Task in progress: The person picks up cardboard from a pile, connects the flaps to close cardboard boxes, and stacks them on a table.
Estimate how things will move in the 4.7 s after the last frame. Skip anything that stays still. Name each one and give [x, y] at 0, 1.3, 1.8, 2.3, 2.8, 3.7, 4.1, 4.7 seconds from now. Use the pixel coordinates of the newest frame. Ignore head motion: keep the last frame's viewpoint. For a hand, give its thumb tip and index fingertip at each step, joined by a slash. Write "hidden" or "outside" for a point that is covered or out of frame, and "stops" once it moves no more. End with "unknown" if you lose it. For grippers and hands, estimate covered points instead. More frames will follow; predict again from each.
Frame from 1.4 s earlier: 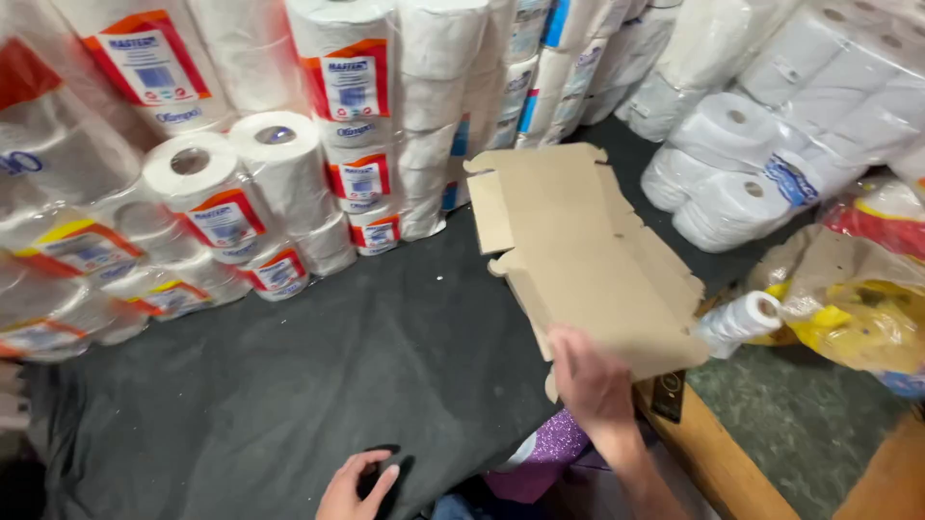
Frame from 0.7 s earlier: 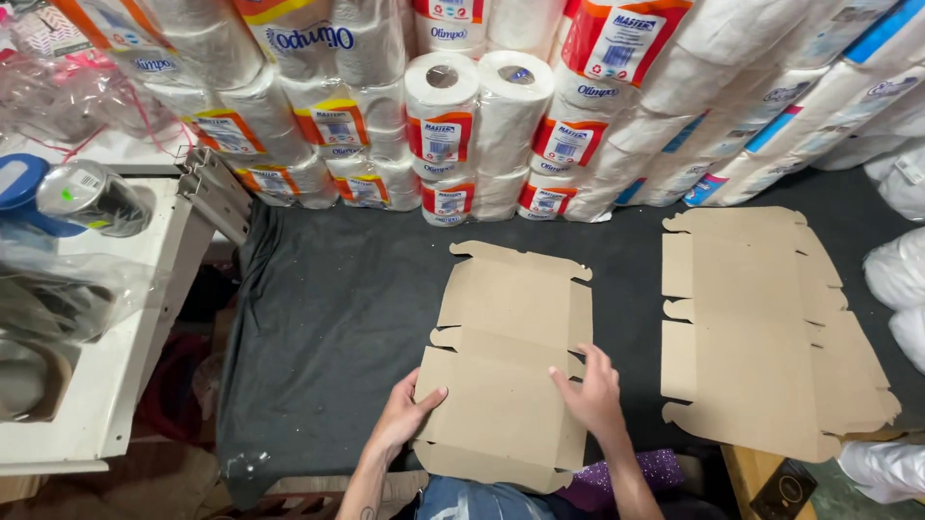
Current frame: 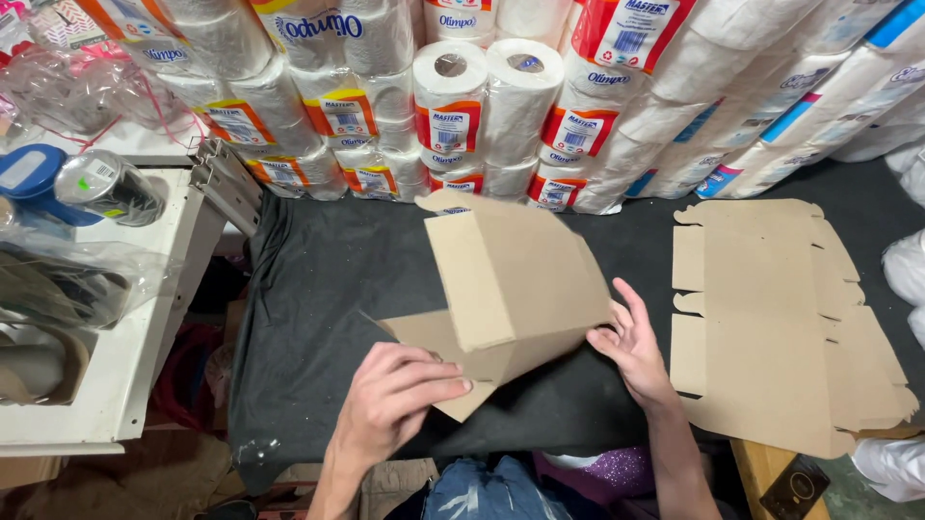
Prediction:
brown cardboard box blank: [506, 296] [508, 323] [503, 324] [506, 321] [507, 328] [517, 332] stops
left hand: [437, 381]/[460, 383] [473, 377]/[475, 375] [464, 382]/[469, 368] [473, 379]/[473, 379] [460, 398]/[466, 384] [424, 381]/[426, 380] [428, 389]/[427, 386] [430, 391]/[430, 365]
right hand: [594, 338]/[618, 278] [505, 375]/[503, 375] [483, 379]/[482, 370] [486, 390]/[483, 371] [503, 413]/[488, 379] [457, 380]/[460, 383] [459, 380]/[454, 382] [458, 388]/[449, 378]

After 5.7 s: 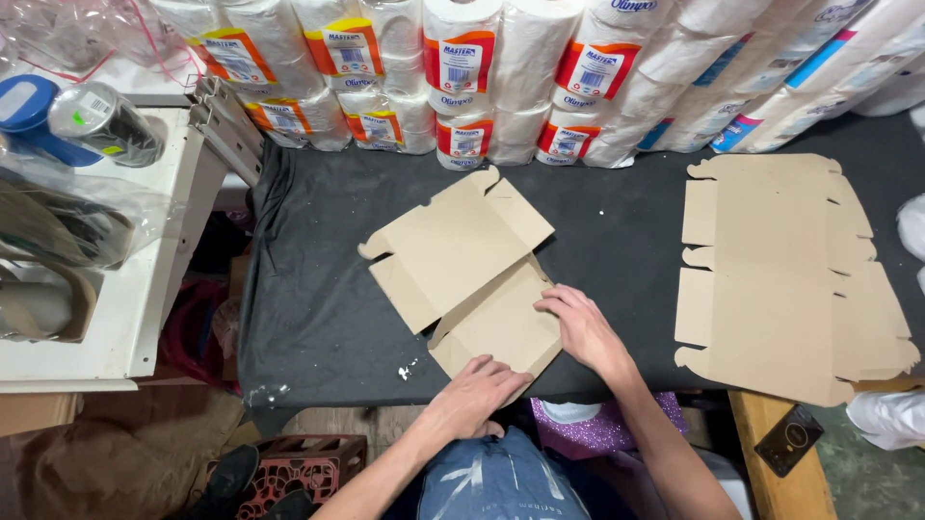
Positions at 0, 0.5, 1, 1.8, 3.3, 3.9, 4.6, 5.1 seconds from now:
brown cardboard box blank: [470, 282] [473, 277] [447, 263] [439, 275] [439, 277] [434, 274] stops
left hand: [503, 433]/[526, 379] [477, 380]/[489, 366] [482, 363]/[485, 346] [444, 340]/[463, 328] [480, 339]/[497, 334] [483, 337]/[493, 323] [424, 349]/[441, 331] [437, 345]/[439, 350]
right hand: [569, 323]/[540, 305] [513, 411]/[515, 382] [521, 351]/[526, 349] [541, 345]/[539, 345] [533, 336]/[537, 338] [519, 340]/[523, 341] [483, 337]/[497, 336] [492, 331]/[502, 335]

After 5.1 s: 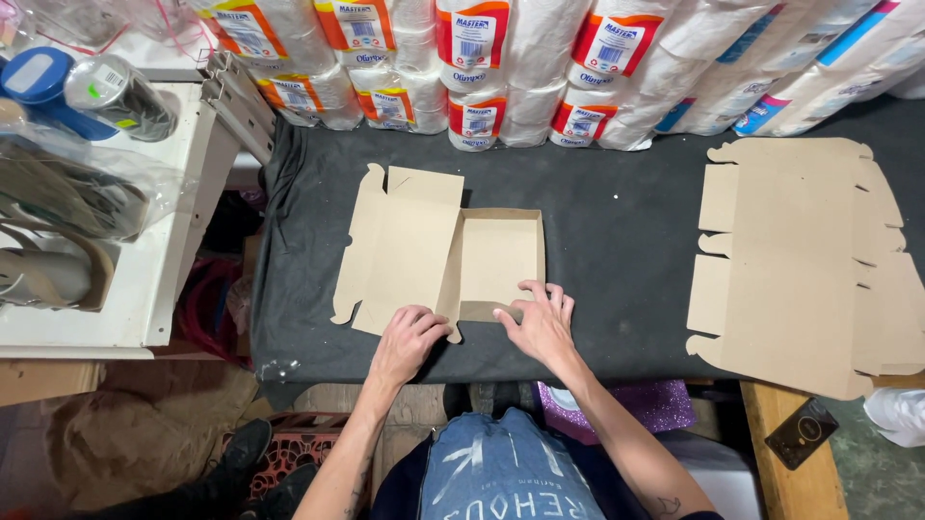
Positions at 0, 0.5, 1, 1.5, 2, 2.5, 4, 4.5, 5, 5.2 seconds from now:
brown cardboard box blank: [438, 256] [436, 257] [439, 260] [441, 258] [441, 257] [449, 238] hidden hidden [437, 213] [450, 217]
left hand: [444, 327]/[446, 332] [457, 314]/[459, 316] [466, 318]/[475, 316] [477, 335]/[479, 315] [410, 336]/[411, 340] [391, 280]/[371, 260] unknown
right hand: [499, 315]/[510, 320] [490, 319]/[493, 313] [491, 320]/[493, 316] [495, 322]/[493, 318] [496, 326]/[494, 329] [484, 368]/[470, 332] [750, 445]/[806, 448] [743, 453]/[800, 443] [793, 397]/[802, 405] [717, 307]/[727, 330]

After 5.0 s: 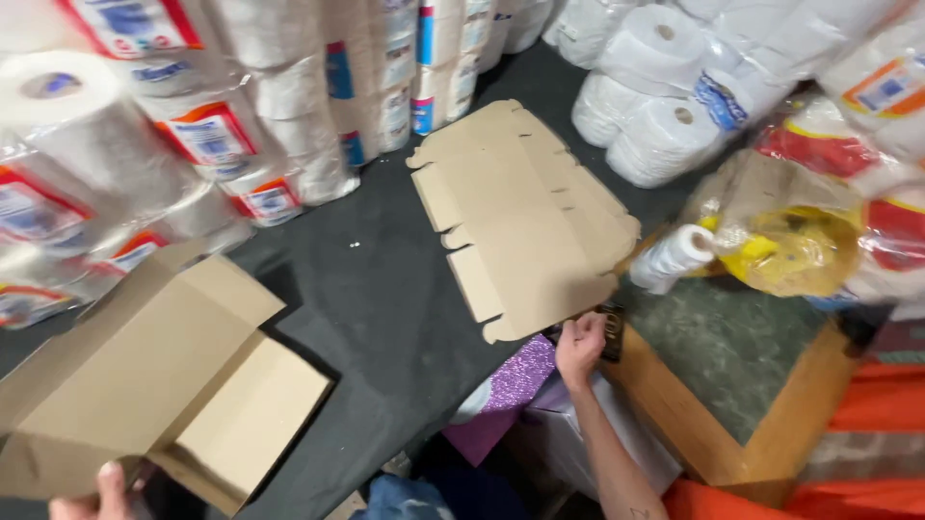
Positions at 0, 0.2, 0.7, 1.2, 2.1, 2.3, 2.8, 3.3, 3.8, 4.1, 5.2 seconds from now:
brown cardboard box blank: [166, 378] [176, 381] [159, 392] [167, 418] [172, 442] [175, 443] [189, 436] [163, 435] [175, 416] [176, 420] [156, 430]
left hand: [137, 495]/[135, 499] [106, 454]/[101, 446] [49, 477]/[11, 451] [21, 469]/[46, 457] [71, 475]/[45, 474] [63, 477]/[46, 484] [73, 497]/[51, 492] [131, 488]/[87, 497] [170, 469]/[99, 470] [170, 473]/[104, 473] [60, 462]/outside
right hand: [573, 325]/[581, 328] [468, 308]/[483, 325] [169, 472]/[156, 457] outside outside [2, 465]/outside [105, 435]/[63, 454] [100, 488]/[92, 487] [125, 477]/[100, 479] [142, 472]/[113, 480] [221, 338]/[205, 322]

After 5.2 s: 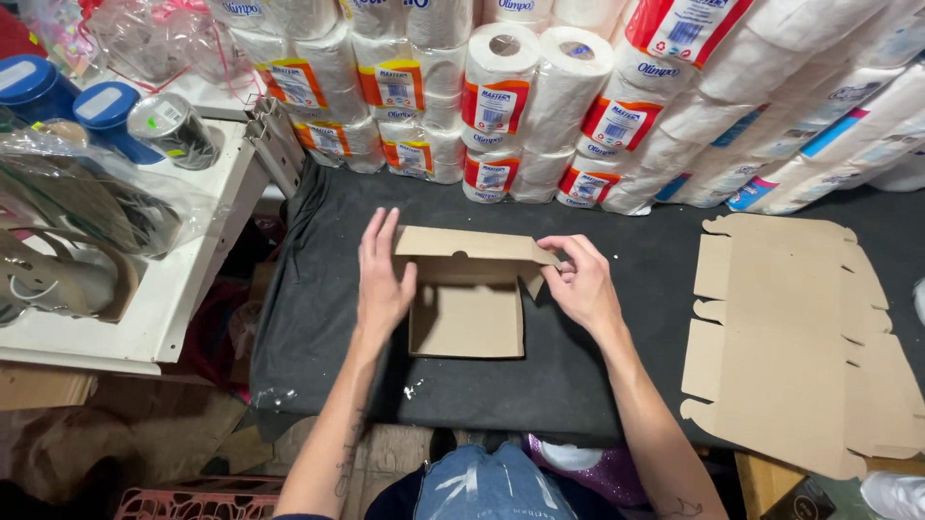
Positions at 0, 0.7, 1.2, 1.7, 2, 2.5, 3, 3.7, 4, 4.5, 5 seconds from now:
brown cardboard box blank: [468, 289] [459, 284] [444, 286] [440, 289] [434, 289] [437, 292] [437, 300] [441, 318] [445, 324] [446, 323] [483, 334]
left hand: [412, 267]/[413, 218] [517, 312]/[509, 280] [500, 288]/[512, 281] [489, 319]/[504, 312] [481, 323]/[495, 313] [482, 334]/[486, 323] [482, 382]/[484, 359] [489, 419]/[494, 401] [395, 342]/[371, 331] [393, 344]/[385, 324] [424, 348]/[418, 322]
right hand: [540, 262]/[540, 244] [530, 262]/[530, 252] [510, 274]/[518, 257] [490, 312]/[504, 304] [481, 309]/[497, 307] [497, 331]/[497, 324] [489, 324]/[470, 282] [491, 365]/[466, 322] [469, 402]/[459, 360] [473, 390]/[460, 358] [519, 368]/[556, 336]

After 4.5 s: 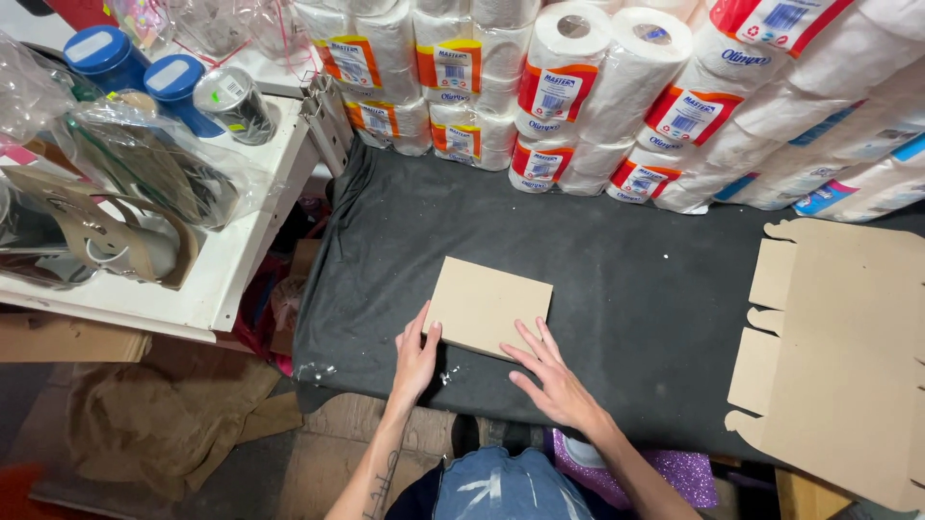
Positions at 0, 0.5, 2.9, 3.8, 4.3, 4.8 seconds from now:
brown cardboard box blank: [488, 308] [525, 322] outside outside stops
brown cardboard box blank: [846, 361] [846, 361] [846, 361] [846, 361] [848, 339] [895, 337]
left hand: [434, 325]/[426, 304] [465, 332]/[459, 305] unknown
right hand: [512, 377]/[500, 345] [561, 360]/[599, 329] outside [917, 513]/outside [922, 461]/outside outside

